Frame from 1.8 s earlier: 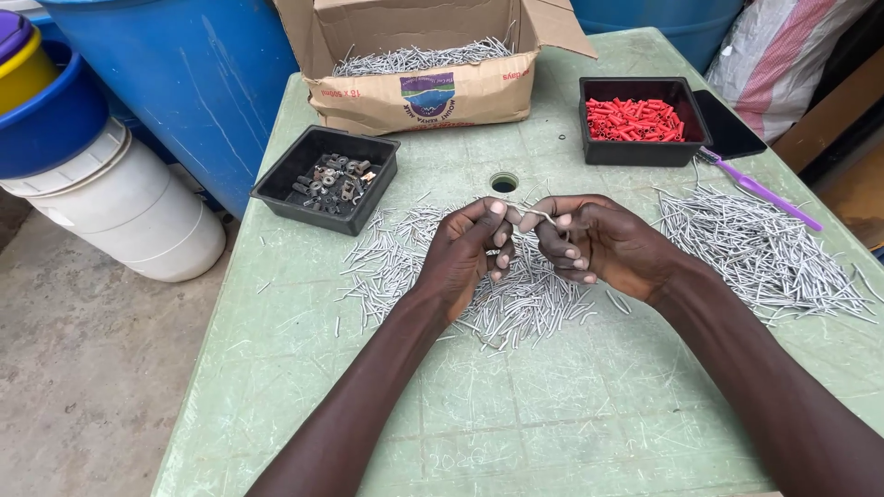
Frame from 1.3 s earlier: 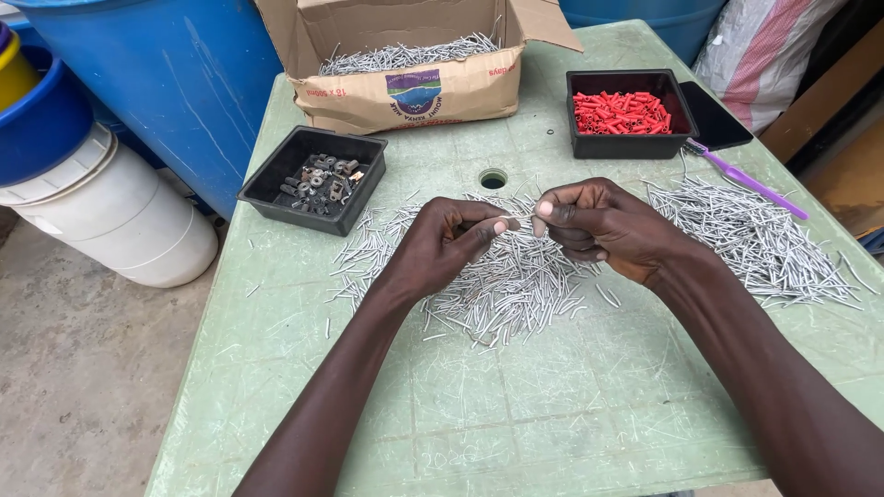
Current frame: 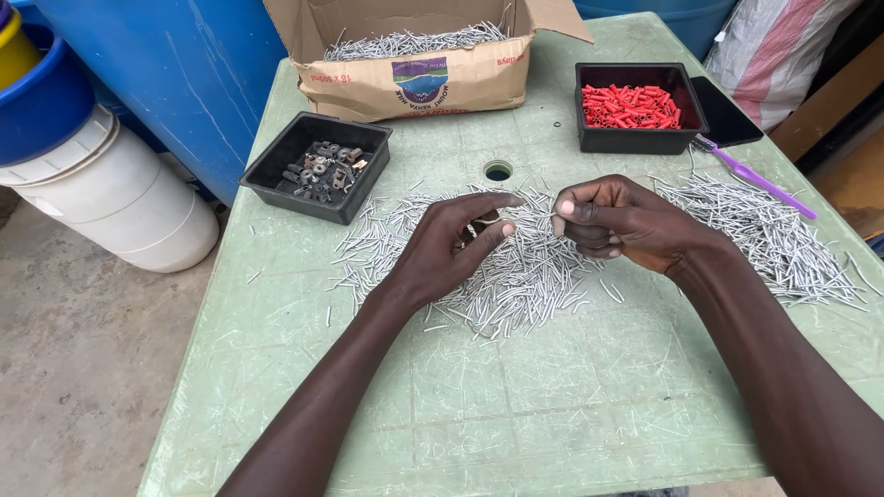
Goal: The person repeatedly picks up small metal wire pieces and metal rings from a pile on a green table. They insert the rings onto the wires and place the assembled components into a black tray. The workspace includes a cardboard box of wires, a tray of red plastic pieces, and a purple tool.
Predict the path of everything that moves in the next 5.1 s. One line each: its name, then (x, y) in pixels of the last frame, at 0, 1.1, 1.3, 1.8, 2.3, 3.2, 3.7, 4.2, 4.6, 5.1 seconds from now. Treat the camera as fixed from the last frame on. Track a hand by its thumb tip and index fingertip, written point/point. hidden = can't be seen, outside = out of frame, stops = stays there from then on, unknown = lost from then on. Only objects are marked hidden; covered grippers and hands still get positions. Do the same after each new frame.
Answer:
bent grey wire piece: (557, 215) (497, 211) (502, 210) (521, 306) (501, 225) (516, 192) (515, 231) (528, 231) (518, 222) (539, 211)
left hand: (514, 223)/(527, 202) (488, 209)/(479, 230) (487, 209)/(498, 222) (491, 313)/(504, 341) (498, 219)/(476, 248) (476, 195)/(493, 182) (486, 196)/(495, 179) (485, 199)/(496, 188) (471, 191)/(478, 190) (505, 217)/(514, 222)
right hand: (555, 212)/(566, 240) (508, 212)/(512, 226) (517, 211)/(503, 228) (539, 306)/(522, 333) (510, 225)/(507, 238) (509, 205)/(498, 205) (504, 206)/(484, 224) (514, 202)/(502, 219) (514, 198)/(487, 214) (531, 188)/(513, 202)

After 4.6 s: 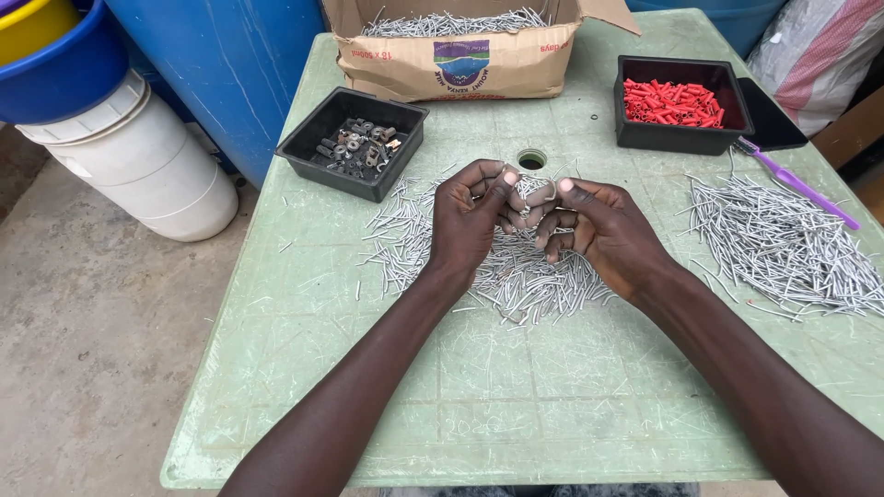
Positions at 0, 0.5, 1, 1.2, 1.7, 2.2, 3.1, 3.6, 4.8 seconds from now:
bent grey wire piece: (559, 210) (581, 201) (613, 195) (562, 216) (560, 291) (588, 265) (584, 275) (582, 281) (570, 261)
small bunch of grey wires: hidden hidden (514, 219) (478, 204) (482, 261) (496, 276) (506, 274) (488, 243) (484, 237)
left hand: (513, 175)/(519, 175) (545, 204)/(553, 210) (517, 181)/(536, 183) (478, 180)/(500, 176) (511, 274)/(513, 283) (512, 288)/(518, 291) (528, 290)/(519, 291) (487, 221)/(504, 235) (526, 248)/(533, 235)
right hand: (558, 185)/(528, 200) (576, 176)/(555, 190) (612, 150)/(594, 197) (555, 230)/(546, 238) (552, 302)/(515, 287) (556, 279)/(545, 284) (561, 244)/(560, 252) (558, 303)/(557, 305) (541, 270)/(527, 270)

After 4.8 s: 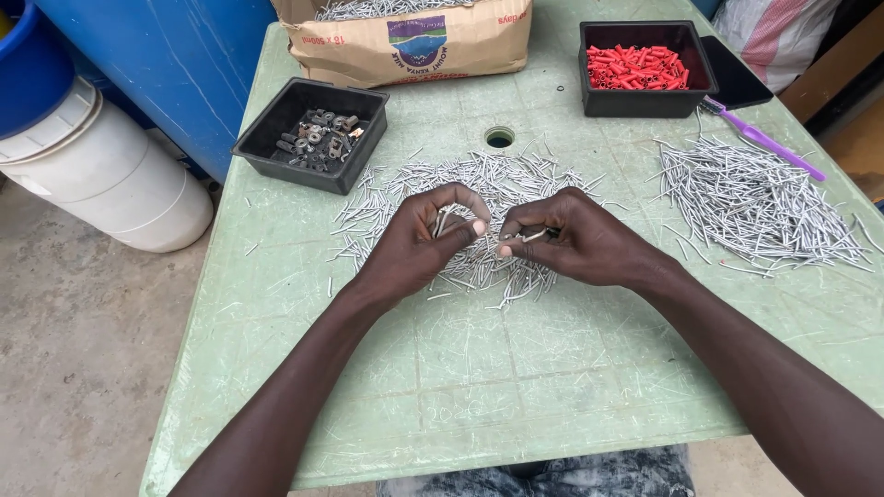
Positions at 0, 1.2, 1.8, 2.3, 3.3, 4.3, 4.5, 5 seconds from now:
bent grey wire piece: (530, 236) (515, 240) hidden hidden hidden (507, 148) (502, 155) (425, 127)
small bunch of grey wires: (442, 220) (465, 219) (456, 207) (475, 191) (451, 136) (453, 128) (448, 136) (442, 154)
left hand: (485, 227)/(491, 213) (493, 218)/(499, 233) (490, 192)/(498, 210) (498, 164)/(500, 172) (494, 118)/(488, 143) (474, 101)/(477, 142) (469, 113)/(474, 151) (462, 151)/(474, 170)
right hand: (503, 248)/(489, 249) (494, 225)/(507, 247) (502, 185)/(510, 236) (493, 163)/(510, 211) (484, 153)/(492, 182) (490, 136)/(499, 177) (486, 145)/(495, 184) (482, 153)/(486, 159)

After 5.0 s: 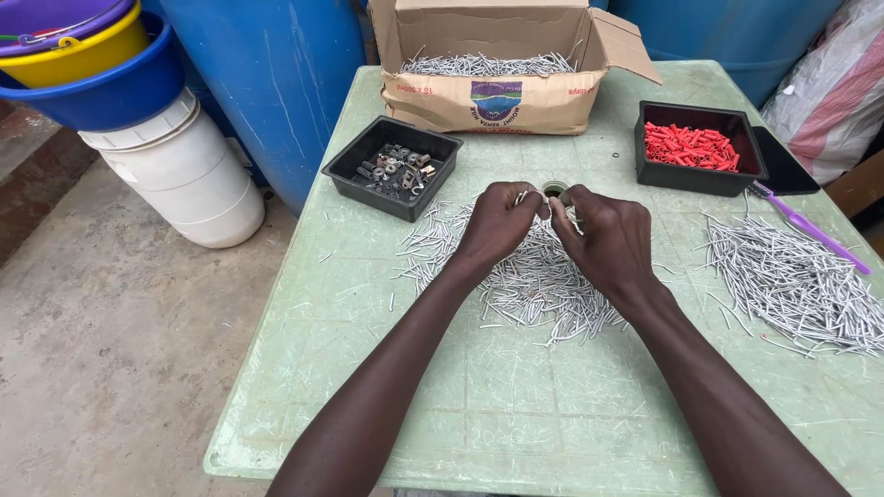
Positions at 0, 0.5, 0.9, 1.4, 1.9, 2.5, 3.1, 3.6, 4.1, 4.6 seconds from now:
bent grey wire piece: (508, 172) (454, 147) (443, 134) (429, 117) (524, 202) (538, 213) (530, 238) (558, 242) (587, 278) (583, 239)
small bunch of grey wires: (521, 197) (355, 161) (353, 171) (367, 183) (427, 210) (463, 225) (481, 232) (506, 232) (500, 242) (493, 221)
small metal ring fitting: hidden hidden hidden hidden (479, 207) (492, 207) (507, 215) (525, 217) (539, 255) (543, 221)
left hand: (539, 197)/(548, 215) (370, 150)/(386, 148) (367, 161)/(374, 156) (384, 170)/(399, 169) (461, 191)/(467, 185) (489, 213)/(495, 213) (497, 218)/(504, 210) (501, 230)/(529, 217) (513, 247)/(544, 249) (529, 221)/(545, 217)
right hand: (559, 202)/(561, 207) (456, 151)/(449, 150) (420, 171)/(415, 153) (407, 130)/(411, 123) (482, 220)/(483, 214) (500, 214)/(498, 200) (512, 224)/(515, 227) (537, 227)/(545, 232) (556, 277)/(547, 268) (555, 230)/(546, 232)

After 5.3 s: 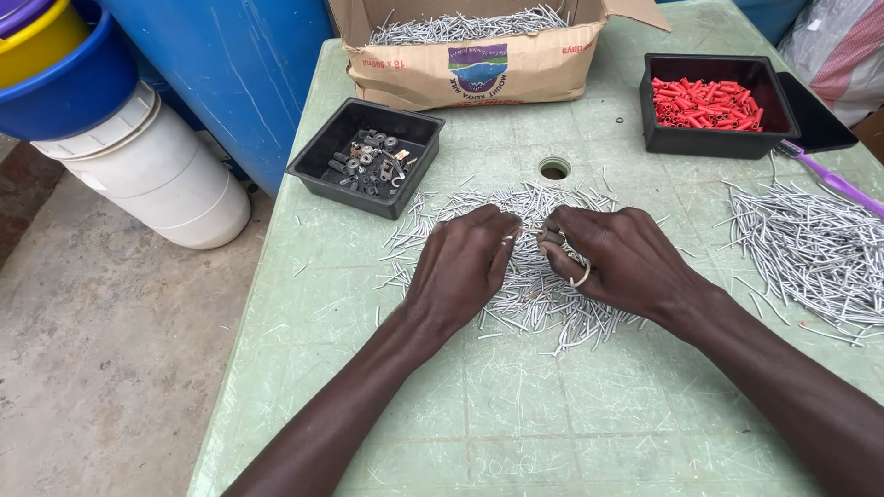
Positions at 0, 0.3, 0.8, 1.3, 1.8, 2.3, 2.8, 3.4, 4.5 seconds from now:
bent grey wire piece: (583, 273) (562, 273) (560, 275) (558, 279) (580, 268) (564, 264) (583, 249) (577, 235) (610, 233)
small bunch of grey wires: (510, 236) (513, 247) (521, 246) (505, 250) (497, 247) (505, 214) (511, 210) (510, 203) (495, 207)
small metal ring fitting: (536, 225) (534, 232) (534, 235) (531, 234) (542, 232) hidden hidden hidden (551, 200)
left hand: (507, 238)/(518, 225) (510, 244)/(524, 230) (508, 249)/(525, 237) (514, 243)/(526, 234) (533, 229)/(556, 217) (519, 196)/(527, 226) (533, 181)/(552, 222) (533, 177)/(545, 210) (532, 167)/(548, 215)
right hand: (548, 242)/(550, 238) (548, 243)/(552, 241) (545, 247)/(546, 245) (538, 246)/(542, 249) (554, 235)/(557, 255) (547, 223)/(547, 237) (561, 207)/(560, 236) (562, 205)/(556, 247) (564, 204)/(557, 245)

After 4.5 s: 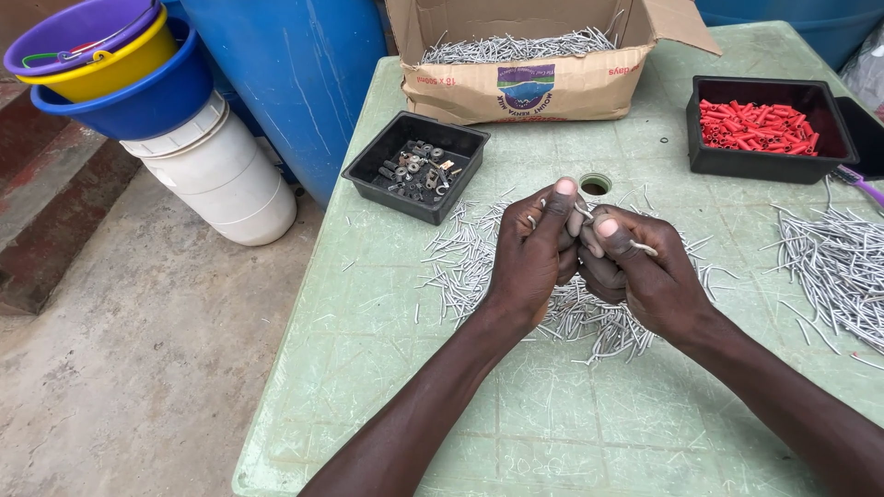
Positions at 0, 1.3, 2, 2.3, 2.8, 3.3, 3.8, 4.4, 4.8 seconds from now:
bent grey wire piece: (644, 248) (468, 151) (560, 225) (573, 227) (533, 274) (580, 232) hidden hidden hidden
small bunch of grey wires: (533, 218) (457, 221) (484, 237) (508, 245) (514, 246) (558, 218) (572, 220) (523, 248) (523, 246)
small metal ring fitting: (587, 214) (456, 153) hidden hidden hidden hidden hidden hidden hidden
short wire with metal clip: hidden hidden hidden (532, 207) (546, 216) (560, 224) (574, 233) outside (444, 165)
left hand: (571, 182)/(583, 228) (482, 201)/(506, 206) (501, 196)/(536, 189) (484, 198)/(516, 182) (509, 206)/(544, 199) (554, 212)/(546, 167) (565, 216)/(571, 212) (552, 237)/(557, 245) (535, 236)/(538, 249)
right hand: (600, 218)/(591, 257) (459, 151)/(462, 154) (535, 215)/(536, 237) (542, 223)/(517, 231) (525, 260)/(519, 253) (568, 205)/(559, 217) (538, 232)/(530, 250) outside/(550, 16) (449, 171)/(445, 165)

